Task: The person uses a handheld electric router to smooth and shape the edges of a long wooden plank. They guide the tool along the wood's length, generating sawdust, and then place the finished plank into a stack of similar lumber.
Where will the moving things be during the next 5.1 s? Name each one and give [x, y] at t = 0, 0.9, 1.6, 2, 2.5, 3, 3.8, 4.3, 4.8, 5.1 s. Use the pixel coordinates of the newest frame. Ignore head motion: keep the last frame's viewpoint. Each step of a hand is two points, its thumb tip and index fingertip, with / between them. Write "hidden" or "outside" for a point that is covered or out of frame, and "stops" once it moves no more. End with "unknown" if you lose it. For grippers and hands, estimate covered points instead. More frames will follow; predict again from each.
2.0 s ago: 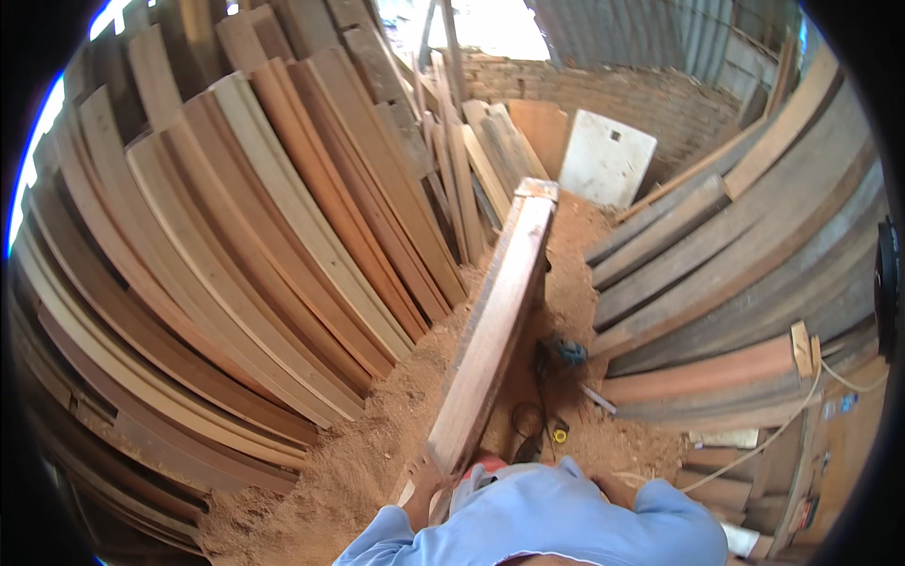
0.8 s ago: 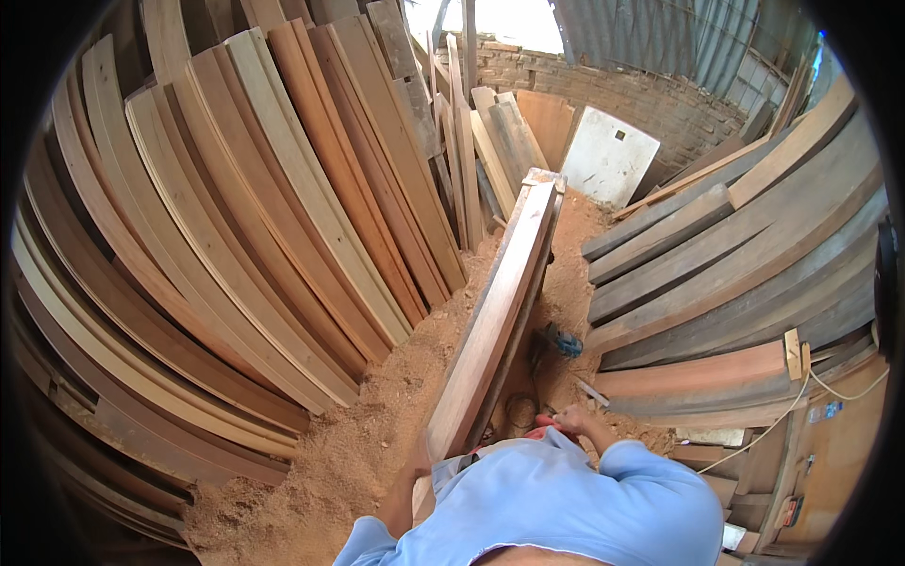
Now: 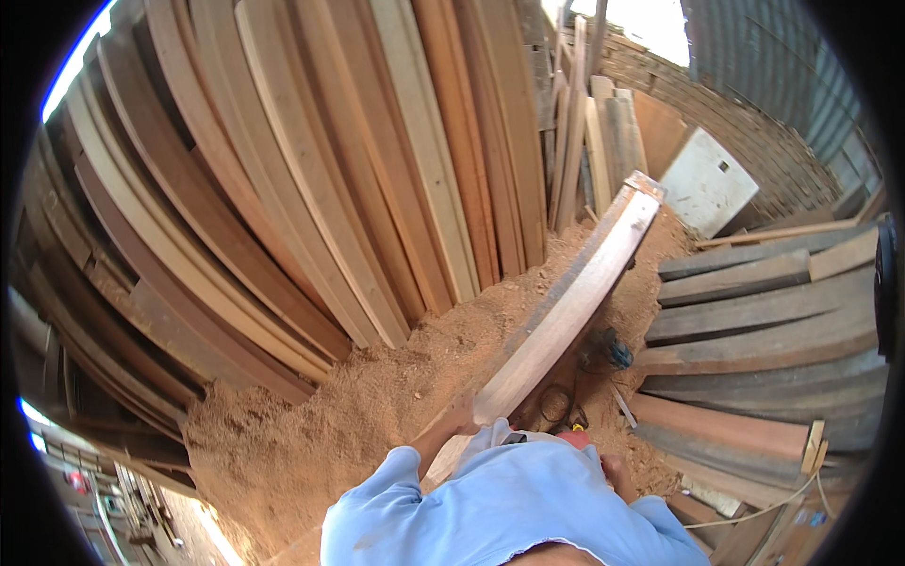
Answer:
teal and grey electric router: [614, 352] [614, 352] [614, 352] [614, 352] [614, 352] [614, 352] [614, 352] [617, 352] [621, 347] [644, 319]
left hand: [488, 424]/[472, 389] [517, 417]/[512, 369] [573, 337]/[554, 296] [576, 337]/[566, 293] [581, 334]/[574, 292] [591, 315]/[578, 284] [611, 261]/[603, 239] [623, 254]/[604, 235] [620, 255]/[604, 236] [613, 261]/[598, 241]
right hand: [600, 457]/[599, 464] [604, 436]/[603, 444] [640, 382]/[637, 388] [638, 400]/[633, 407] [623, 409]/[619, 416] [623, 394]/[618, 401] [626, 385]/[621, 390] [621, 373]/[610, 371] [622, 360]/[618, 359] [635, 327]/[634, 329]

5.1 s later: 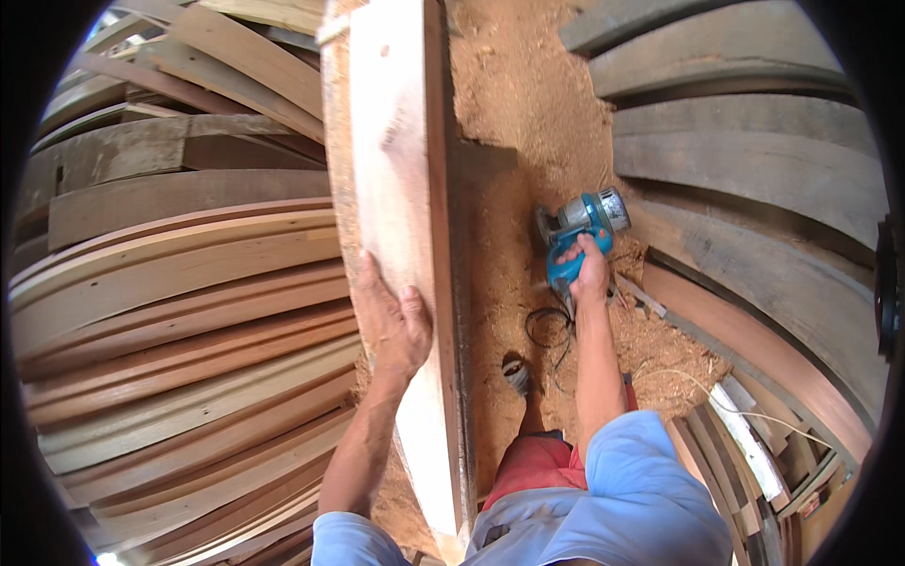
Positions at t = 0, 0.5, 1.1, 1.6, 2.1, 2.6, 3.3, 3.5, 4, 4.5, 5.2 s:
teal and grey electric router: [585, 226] [601, 121] [382, 36] [367, 12] outside [385, 138] [373, 31] outside [382, 33] [382, 114] outside
left hand: [408, 287]/[361, 254] [423, 268]/[375, 239] [431, 275]/[379, 243] [442, 274]/[386, 239] [440, 273]/[385, 239] [437, 273]/[394, 236] [434, 275]/[391, 237] [437, 277]/[393, 237] [430, 271]/[382, 243] stops
right hand: [580, 235]/[580, 239] [569, 237]/[592, 196] [402, 185]/[414, 144] [397, 150]/[407, 109] [404, 60]/[414, 29] [409, 274]/[424, 243] [406, 165]/[415, 132] [415, 61]/[421, 31] [410, 180]/[414, 146] [407, 255]/[419, 225] [397, 129]/[405, 90]

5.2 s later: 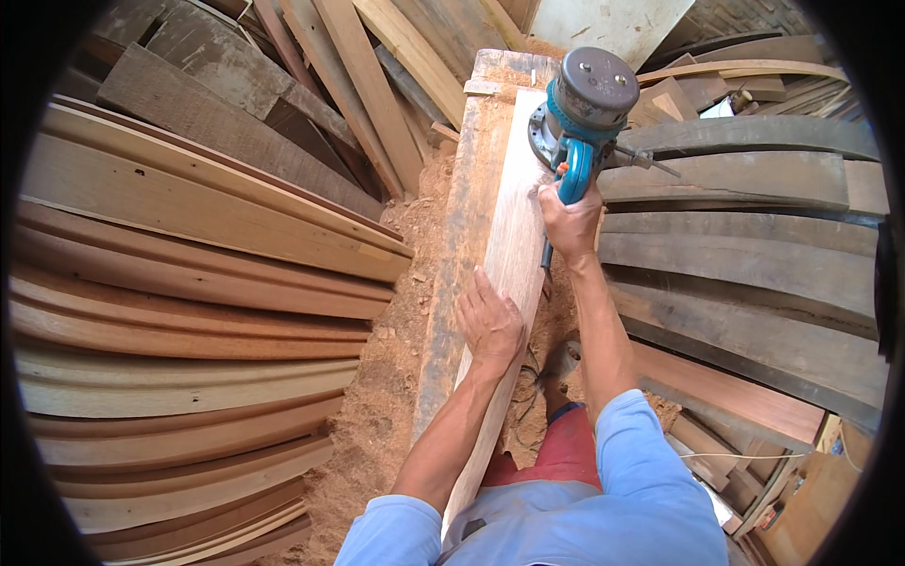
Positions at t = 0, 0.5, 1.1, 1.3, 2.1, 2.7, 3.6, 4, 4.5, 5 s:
teal and grey electric router: [584, 110] [588, 75] [551, 296] [551, 284] [568, 221] [586, 142] [569, 216] [577, 169] [582, 108] [555, 287]
left hand: [505, 298]/[474, 268] [500, 295]/[474, 268] [470, 354]/[454, 343] [474, 356]/[457, 348] stops
right hand: [546, 190]/[559, 168] [554, 140]/[566, 119] [506, 380]/[521, 363] [501, 372]/[516, 352] [524, 300]/[535, 280] [547, 217]/[558, 196] [523, 307]/[535, 285] [535, 256]/[548, 232] [550, 174]/[561, 151] [503, 371]/[518, 357]

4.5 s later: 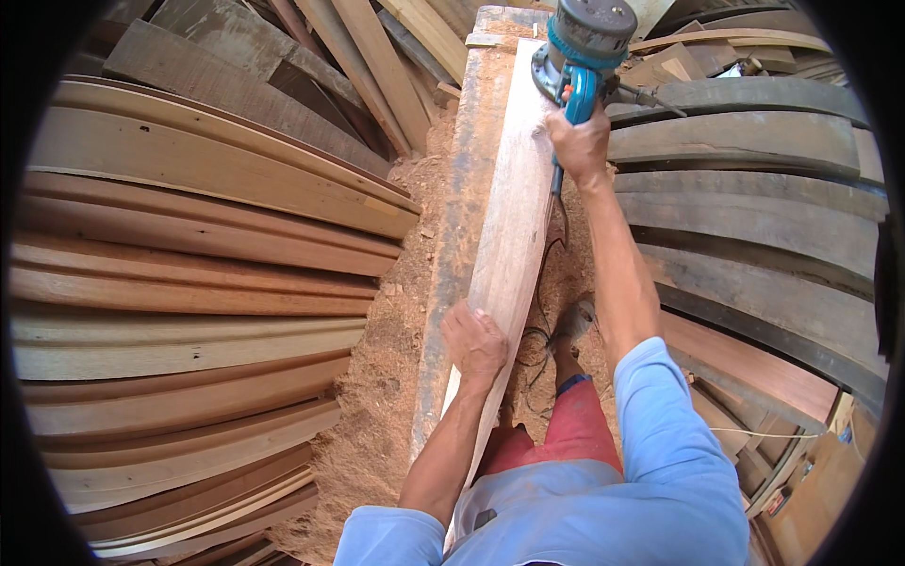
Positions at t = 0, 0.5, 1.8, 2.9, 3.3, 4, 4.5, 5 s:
teal and grey electric router: [584, 50] [563, 225] [586, 59] [586, 49] [569, 204] [570, 189] [580, 141] [591, 87]
left hand: [480, 313]/[463, 300] [481, 309]/[466, 299] [481, 314]/[464, 302] [480, 313]/[464, 301] [479, 307]/[462, 297] [487, 297]/[466, 277] [527, 152]/[535, 130] [538, 104]/[541, 85]
right hand: [555, 113]/[565, 92] [510, 313]/[526, 298] [554, 136]/[566, 111] [554, 118]/[565, 97] [523, 293]/[536, 271] [520, 279]/[536, 256] [527, 234]/[543, 216] [541, 173]/[556, 153]

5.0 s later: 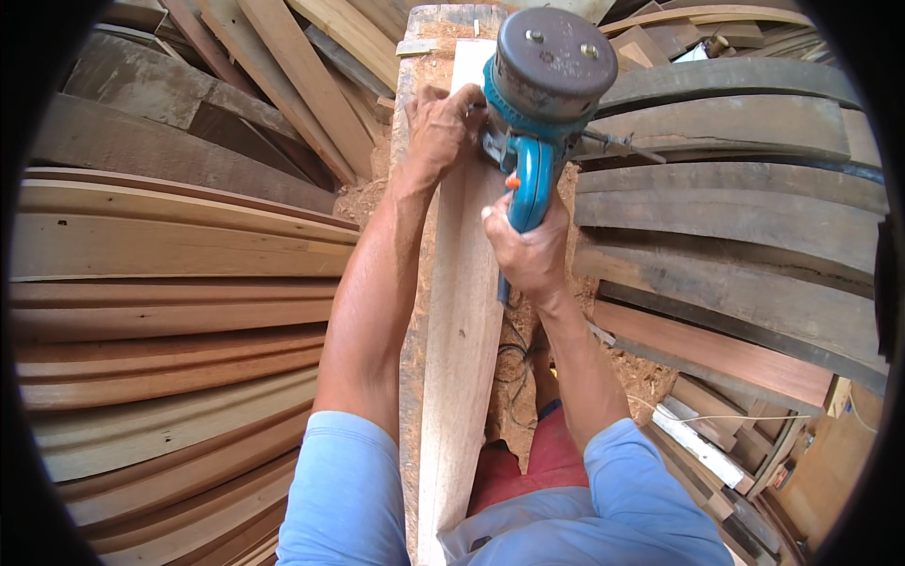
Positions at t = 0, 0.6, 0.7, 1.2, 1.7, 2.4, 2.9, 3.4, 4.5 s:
teal and grey electric router: [544, 92] [521, 239] [514, 283] [527, 171] [531, 61] [518, 169] [500, 295] [526, 180] [518, 197]
left hand: [481, 117]/[484, 94] [452, 244]/[466, 202] [451, 272]/[461, 231] [463, 180]/[473, 148] [477, 89]/[474, 77] [457, 187]/[461, 162] [420, 317]/[410, 302] [442, 333]/[420, 315] [432, 332]/[416, 312]
right hand: [489, 210]/[507, 183] [471, 356]/[487, 326] [466, 385]/[482, 364] [478, 292]/[494, 260] [488, 172]/[503, 135] [473, 292]/[493, 254] [462, 402]/[475, 369] [482, 300]/[492, 266] [493, 308]/[504, 281]

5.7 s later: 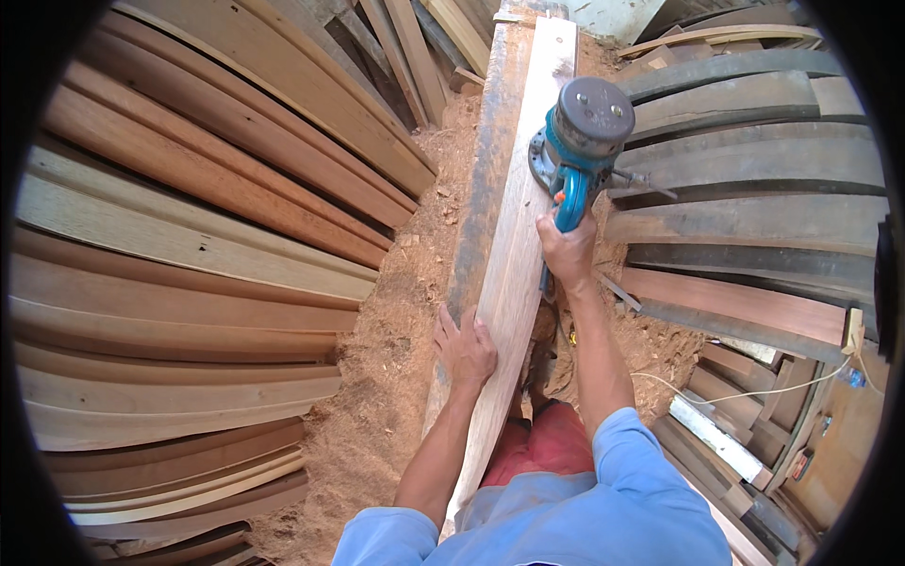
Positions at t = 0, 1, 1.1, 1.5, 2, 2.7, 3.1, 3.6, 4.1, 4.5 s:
teal and grey electric router: [583, 139] [584, 93] [595, 102] [576, 246] [563, 286] [581, 202] [584, 165] [587, 111] [593, 121] [558, 332]
left hand: [480, 325]/[469, 306] [503, 395]/[462, 366] [492, 388]/[457, 365] [483, 381]/[459, 359] [488, 380]/[463, 359] [490, 382]/[464, 361] [487, 385]/[462, 364] stops
right hand: [544, 214]/[557, 197] [556, 157]/[568, 135] [563, 167]/[574, 146] [538, 336]/[549, 319] [512, 371]/[526, 354] [537, 287]/[548, 266] [544, 240]/[557, 218] [553, 175]/[563, 152] [556, 192]/[564, 169] [514, 409]/[526, 394]

